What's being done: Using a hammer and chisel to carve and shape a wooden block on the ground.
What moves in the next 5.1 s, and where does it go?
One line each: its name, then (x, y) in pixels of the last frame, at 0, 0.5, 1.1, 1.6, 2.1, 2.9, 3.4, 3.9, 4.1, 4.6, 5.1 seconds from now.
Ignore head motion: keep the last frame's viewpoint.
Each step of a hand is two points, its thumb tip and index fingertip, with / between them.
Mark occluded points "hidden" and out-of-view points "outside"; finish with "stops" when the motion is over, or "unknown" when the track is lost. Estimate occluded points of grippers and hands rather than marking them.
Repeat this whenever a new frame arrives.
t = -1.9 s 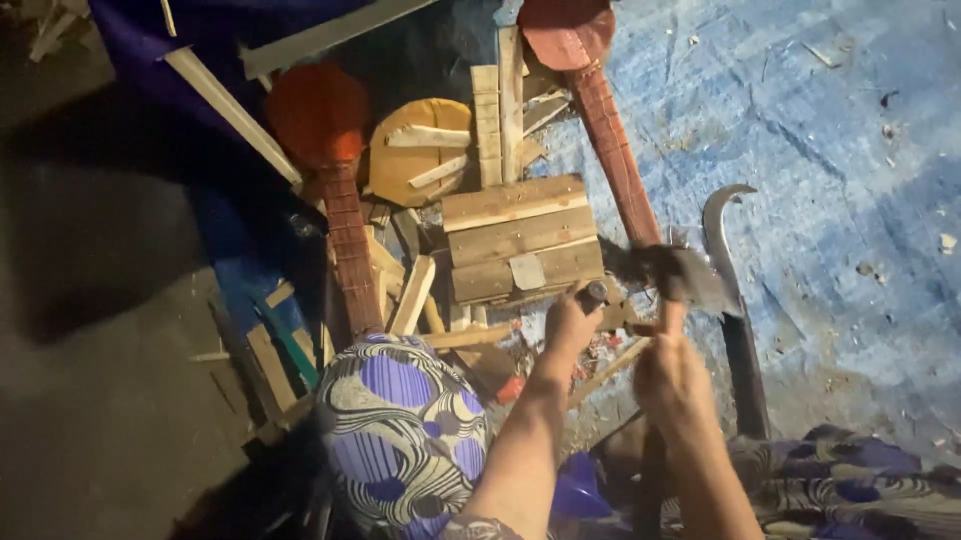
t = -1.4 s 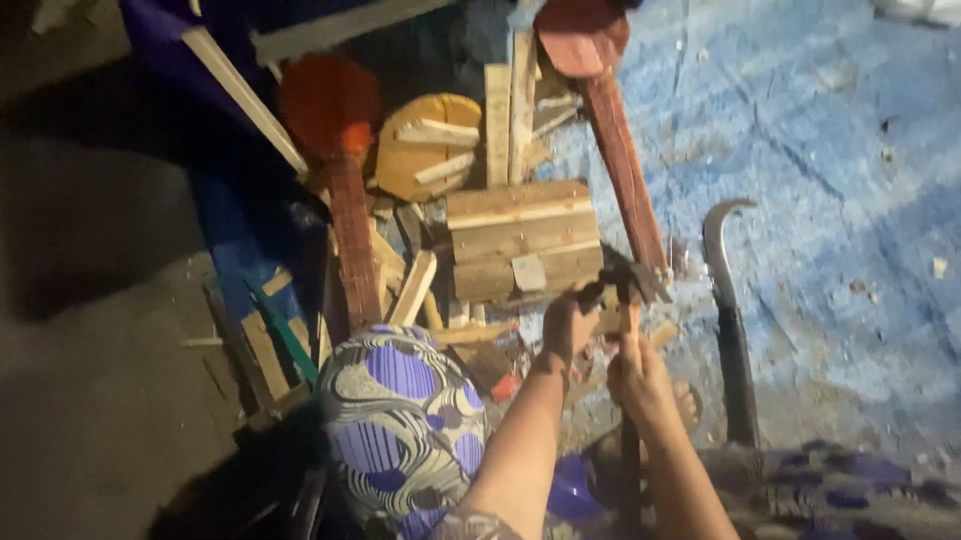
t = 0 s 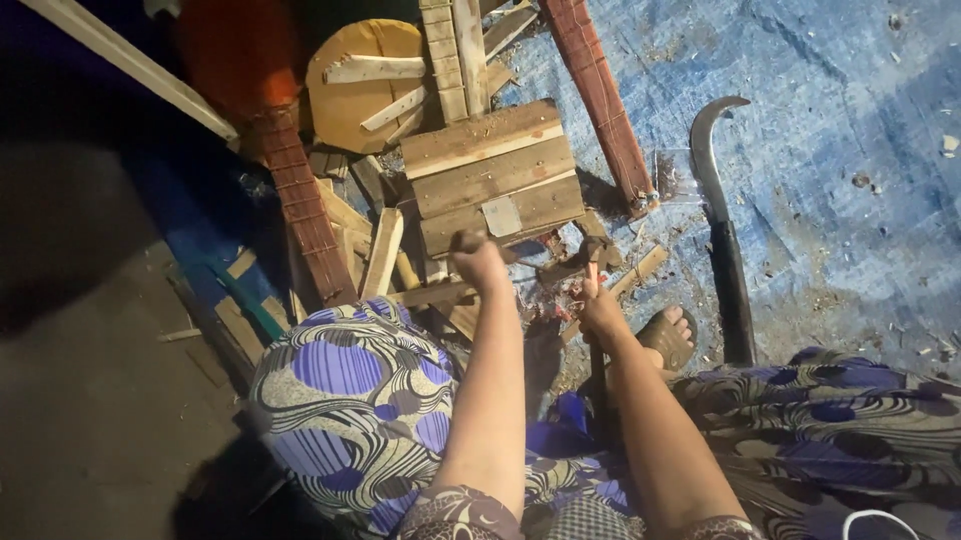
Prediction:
claw hammer: (593, 300) (596, 299) (595, 297) (596, 299) (697, 237) (763, 303) (732, 290) (625, 275) (615, 289) (593, 301) (595, 302)
chisel with dark handle: (480, 247) (553, 232) (549, 234) (549, 235) (558, 241) (566, 232) (562, 234) (559, 247) (562, 237) (511, 232) (489, 249)
left hand: (487, 234)/(472, 242) (564, 241)/(562, 212) (558, 243)/(559, 218) (557, 245)/(558, 219) (569, 249)/(568, 230) (572, 247)/(571, 228) (569, 244)/(568, 223) (567, 252)/(565, 232) (577, 245)/(570, 226) (525, 228)/(521, 220) (498, 233)/(487, 233)
right hand: (589, 280)/(577, 298) (590, 281)/(578, 299) (587, 281)/(577, 299) (590, 284)/(581, 300) (670, 252)/(639, 243) (698, 338)/(660, 293) (686, 322)/(648, 284) (625, 271)/(597, 284) (612, 268)/(590, 293) (588, 284)/(576, 306) (590, 286)/(576, 308)

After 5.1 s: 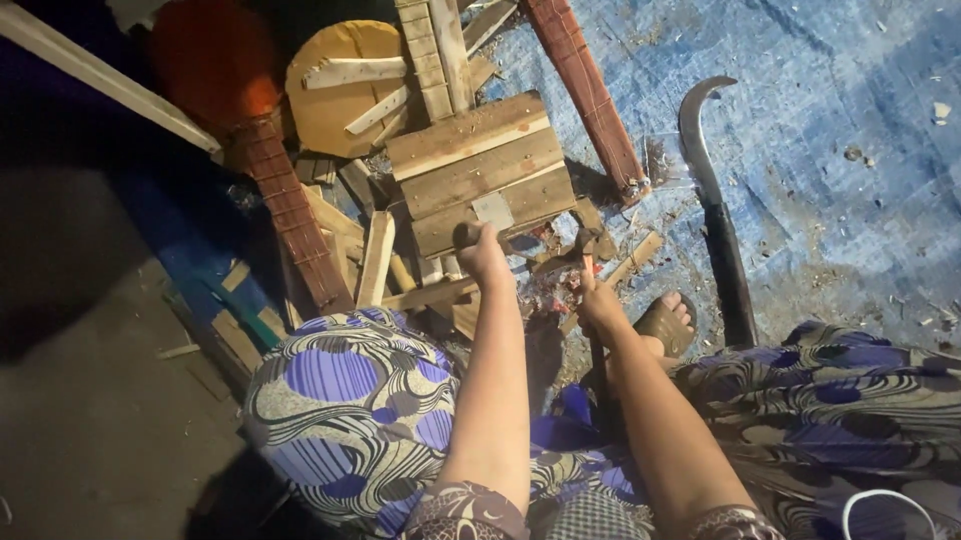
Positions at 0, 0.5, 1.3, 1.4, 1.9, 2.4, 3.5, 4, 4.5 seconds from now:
claw hammer: (590, 288) (588, 285) (587, 287) (590, 282) (587, 285) (588, 283) (587, 278) (595, 273) (607, 279)
chisel with dark handle: (480, 240) (485, 240) (496, 224) (517, 207) (525, 225) (530, 233) (552, 242) (554, 235) (525, 215)
left hand: (489, 223)/(478, 224) (502, 240)/(497, 226) (520, 230)/(506, 226) (535, 225)/(534, 205) (542, 232)/(532, 226) (552, 237)/(524, 231) (568, 235)/(557, 230) (568, 240)/(556, 233) (536, 228)/(525, 216)
right hand: (584, 272)/(572, 295) (585, 271)/(572, 295) (584, 273)/(571, 298) (583, 271)/(572, 296) (585, 272)/(572, 296) (585, 269)/(572, 292) (574, 288)/(570, 291) (581, 283)/(571, 289) (599, 264)/(584, 282)

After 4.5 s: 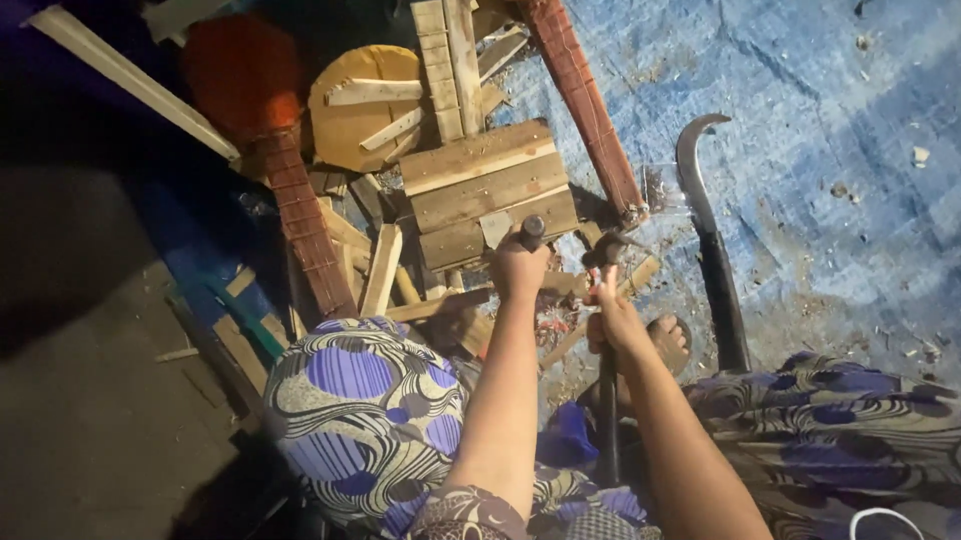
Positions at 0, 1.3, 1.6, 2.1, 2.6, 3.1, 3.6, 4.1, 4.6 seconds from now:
claw hammer: (610, 300) (580, 318) (578, 314) (579, 313) (579, 314) (576, 307) (594, 251) (596, 271) (597, 277)
chisel with dark handle: (530, 237) (515, 243) (505, 242) (506, 242) (511, 241) (514, 237) (529, 229) (534, 243) (543, 248)
left hand: (541, 250)/(530, 237) (536, 242)/(509, 246) (530, 242)/(504, 249) (533, 240)/(503, 249) (531, 244)/(507, 247) (539, 233)/(512, 251) (546, 235)/(517, 250) (551, 244)/(525, 256) (556, 249)/(540, 248)
right hand: (602, 285)/(587, 303) (568, 308)/(559, 329) (572, 303)/(561, 323) (570, 303)/(560, 324) (570, 302)/(562, 324) (563, 300)/(560, 315) (584, 249)/(570, 236) (585, 292)/(573, 279) (592, 289)/(571, 289)

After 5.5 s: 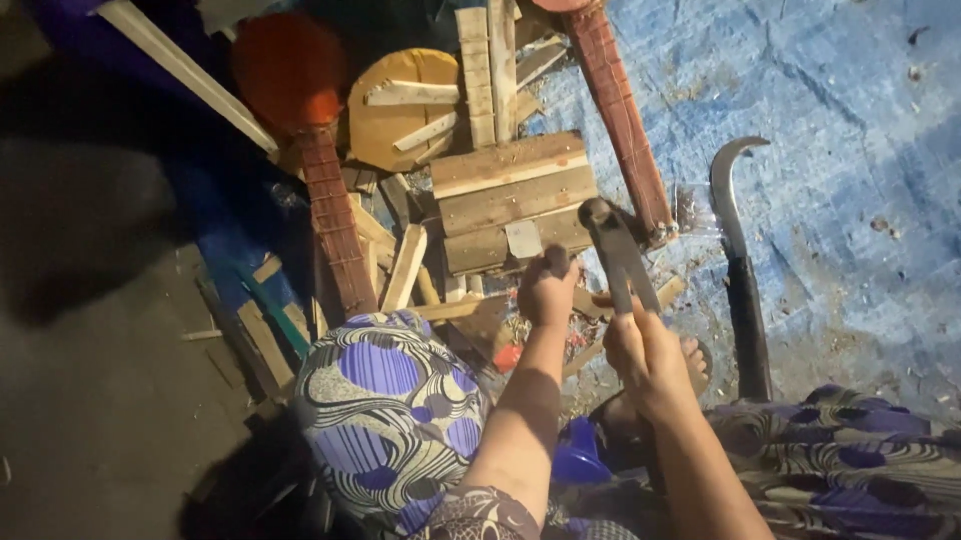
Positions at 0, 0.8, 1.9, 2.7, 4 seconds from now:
claw hammer: (626, 300) (643, 301) (598, 307) (633, 285) (595, 334)
chisel with dark handle: (556, 264) (540, 264) (557, 270) (545, 252) (524, 263)
left hand: (578, 265)/(552, 264) (570, 268)/(555, 270) (579, 272)/(566, 267) (570, 263)/(554, 264) (549, 266)/(533, 270)
right hand: (620, 316)/(598, 306) (636, 292)/(614, 293) (593, 315)/(588, 314) (630, 282)/(606, 296) (588, 329)/(584, 344)

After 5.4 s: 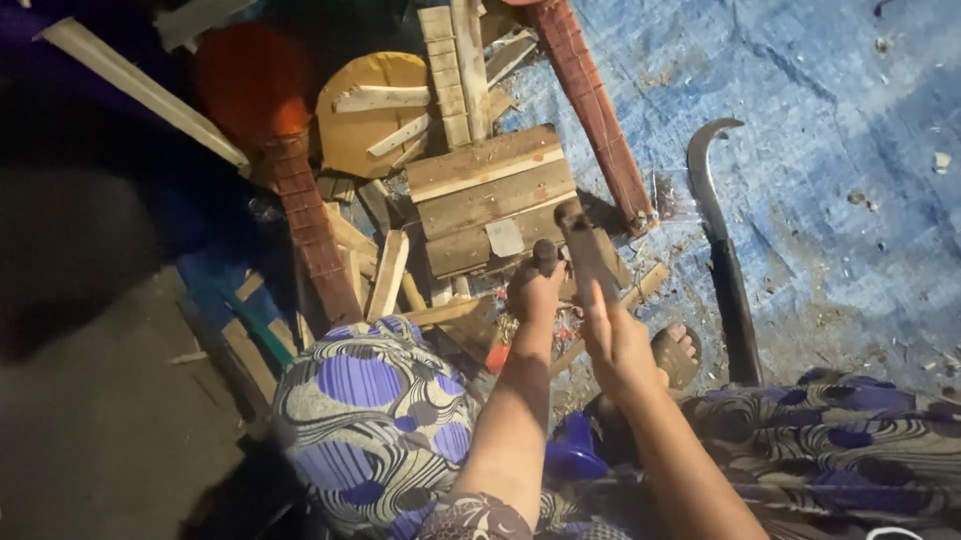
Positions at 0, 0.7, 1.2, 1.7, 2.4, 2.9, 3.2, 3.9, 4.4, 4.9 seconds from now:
claw hammer: (598, 300) (609, 302) (603, 310) (599, 313) (604, 303) (647, 257) (650, 257) (665, 274) (687, 284) (639, 282)
chisel with dark handle: (545, 260) (534, 247) (499, 253) (512, 250) (539, 252) (522, 245) (529, 247) (561, 253) stops
left hand: (561, 264)/(540, 265) (555, 255)/(538, 253) (526, 253)/(510, 259) (537, 251)/(521, 262) (556, 260)/(537, 263) (551, 257)/(535, 254) (554, 257)/(536, 252) (567, 261)/(558, 258) stops
right hand: (589, 311)/(587, 301) (597, 276)/(582, 299) (596, 296)/(584, 315) (594, 299)/(583, 320) (600, 293)/(591, 311) (636, 255)/(620, 262) (640, 260)/(620, 264) (646, 298)/(615, 285) (655, 305)/(638, 303) (617, 308)/(608, 280)

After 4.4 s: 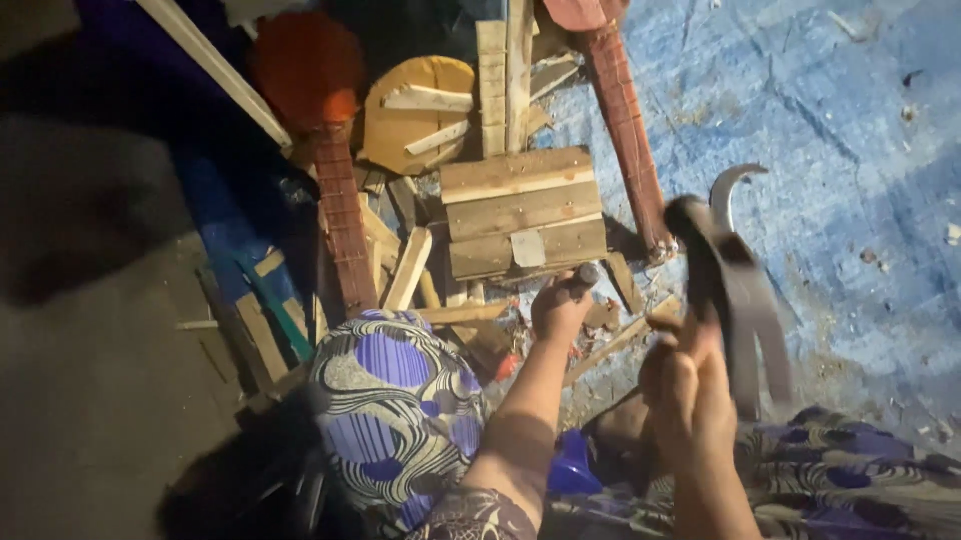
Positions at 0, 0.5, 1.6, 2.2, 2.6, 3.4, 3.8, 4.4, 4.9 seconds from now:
claw hammer: (706, 322) (656, 316) (604, 311) (682, 318) (668, 311) (597, 334) (587, 343) (593, 337) (591, 336)
chisel with dark handle: (578, 283) (576, 281) (570, 274) (577, 276) (575, 269) (560, 271) (574, 274) (520, 270) (515, 267)
left hand: (583, 292)/(573, 280) (583, 290)/(575, 286) (581, 283)/(572, 276) (589, 286)/(582, 266) (584, 287)/(576, 270) (574, 278)/(568, 266) (588, 285)/(582, 274) (542, 272)/(527, 270) (535, 269)/(522, 271)
right hand: (674, 340)/(655, 337) (634, 339)/(625, 312) (594, 315)/(582, 325) (670, 335)/(633, 328) (650, 330)/(626, 355) (593, 318)/(580, 334) (581, 327)/(572, 344) stops

